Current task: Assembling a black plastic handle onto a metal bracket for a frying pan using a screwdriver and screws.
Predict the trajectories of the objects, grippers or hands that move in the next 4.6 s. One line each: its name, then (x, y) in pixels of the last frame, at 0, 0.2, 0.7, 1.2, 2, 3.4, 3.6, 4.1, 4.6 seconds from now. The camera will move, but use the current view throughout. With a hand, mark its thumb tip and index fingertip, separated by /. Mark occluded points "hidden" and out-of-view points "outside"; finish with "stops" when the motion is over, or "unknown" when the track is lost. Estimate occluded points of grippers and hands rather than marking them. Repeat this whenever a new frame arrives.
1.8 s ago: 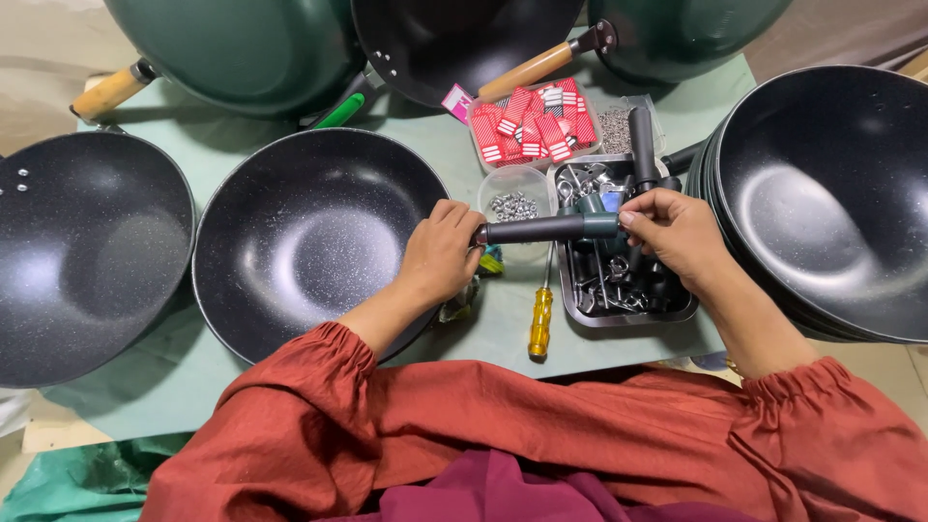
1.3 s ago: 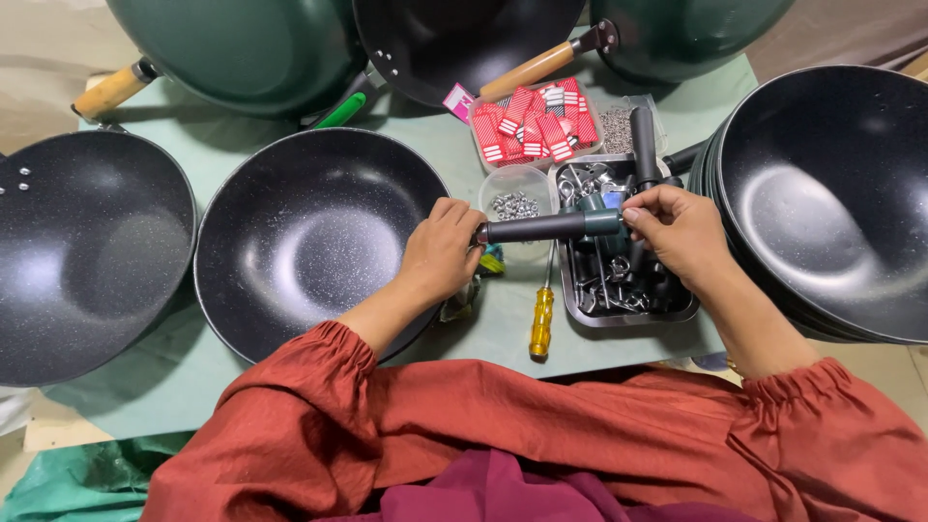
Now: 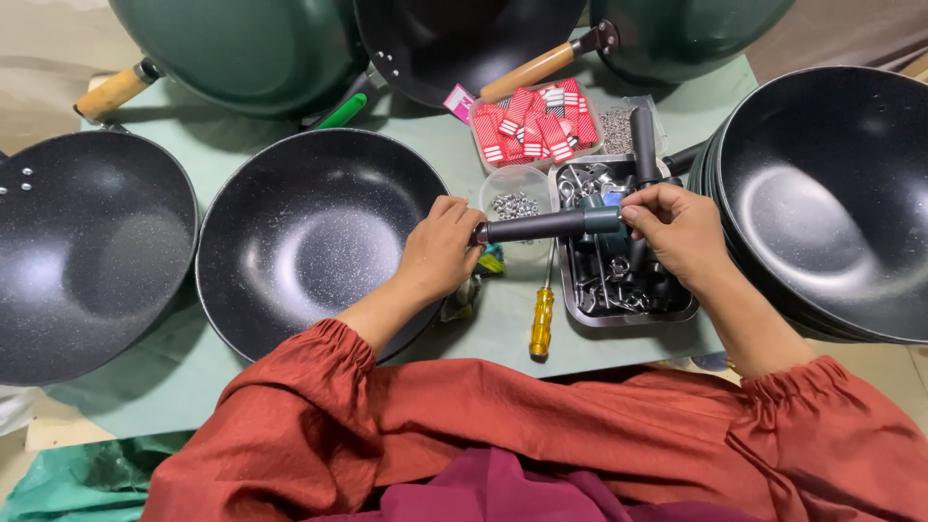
right hand: (627, 210)/(626, 202) (627, 211)/(626, 203) (627, 211)/(627, 204) (627, 212)/(626, 205) (631, 225)/(625, 203) (634, 242)/(628, 208) (637, 224)/(621, 217) (637, 220)/(617, 199) (628, 238)/(629, 193)

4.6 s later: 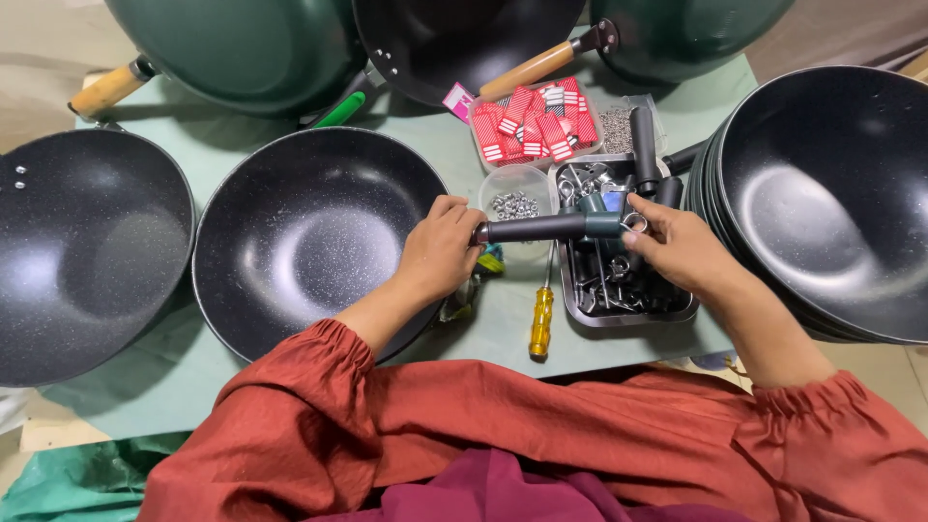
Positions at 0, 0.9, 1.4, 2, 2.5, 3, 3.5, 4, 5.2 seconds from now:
right hand: (629, 239)/(630, 194) (629, 222)/(623, 214) (632, 224)/(619, 230) (624, 246)/(622, 211) (633, 222)/(616, 219) (628, 241)/(623, 217) (624, 252)/(621, 220) (631, 227)/(617, 237) (631, 248)/(624, 201)

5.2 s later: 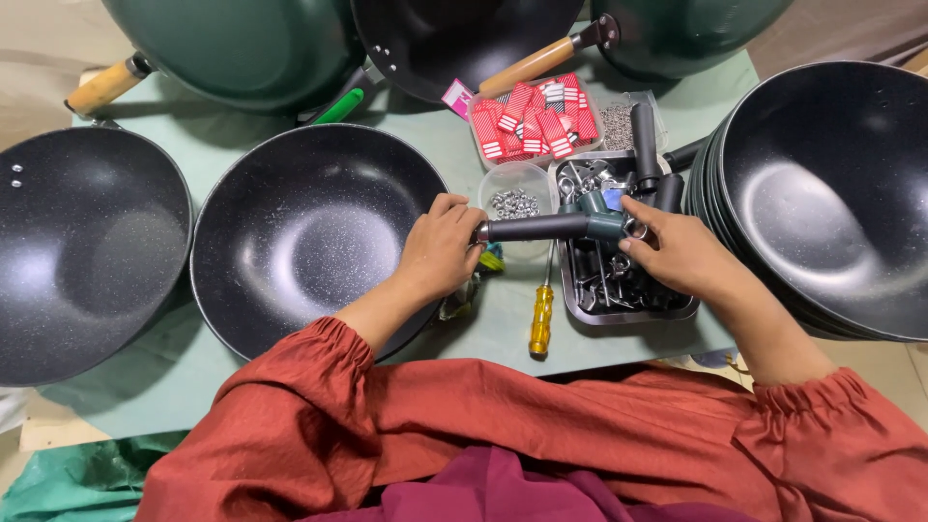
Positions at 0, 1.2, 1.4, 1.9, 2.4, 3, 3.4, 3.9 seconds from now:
right hand: (631, 245)/(623, 199) (630, 225)/(621, 221) (627, 246)/(620, 219) (628, 248)/(618, 214) (629, 230)/(616, 214) (632, 225)/(616, 223) (629, 231)/(617, 227) (629, 233)/(617, 231)

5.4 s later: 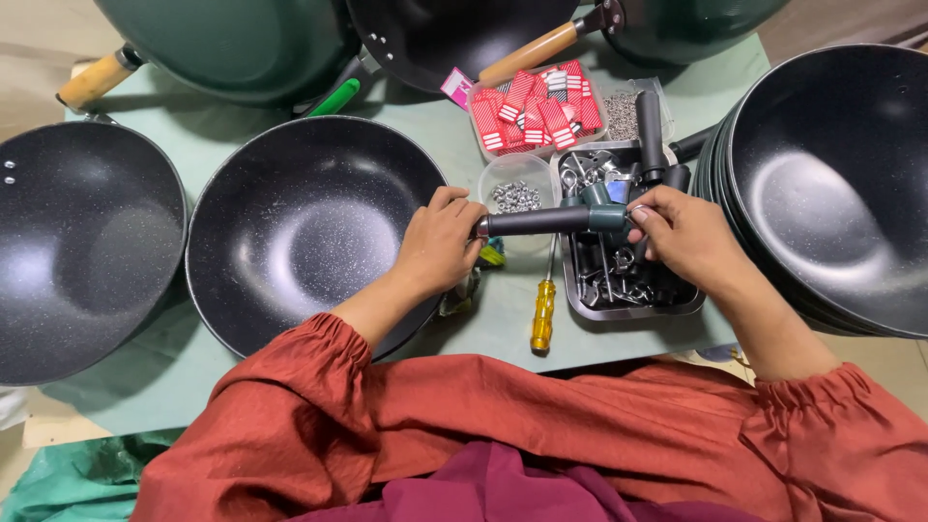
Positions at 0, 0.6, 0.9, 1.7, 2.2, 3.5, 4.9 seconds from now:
right hand: (640, 214)/(625, 211) (643, 216)/(630, 214) (641, 209)/(632, 204) (643, 207)/(630, 209) (643, 204)/(630, 206) (638, 205)/(634, 193) (639, 202)/(637, 195)

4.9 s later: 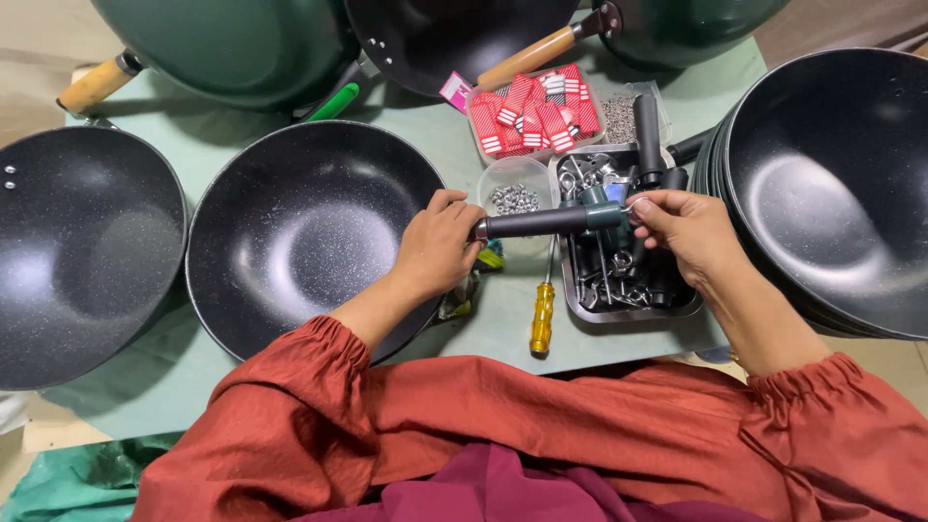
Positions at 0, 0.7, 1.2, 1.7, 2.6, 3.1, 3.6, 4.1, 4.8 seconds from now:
right hand: (637, 204)/(634, 198) (633, 204)/(629, 199) (628, 208)/(626, 204) (634, 209)/(624, 198) (633, 205)/(616, 204) (629, 208)/(614, 215) (632, 222)/(621, 193) (628, 207)/(619, 195) (631, 204)/(619, 210)

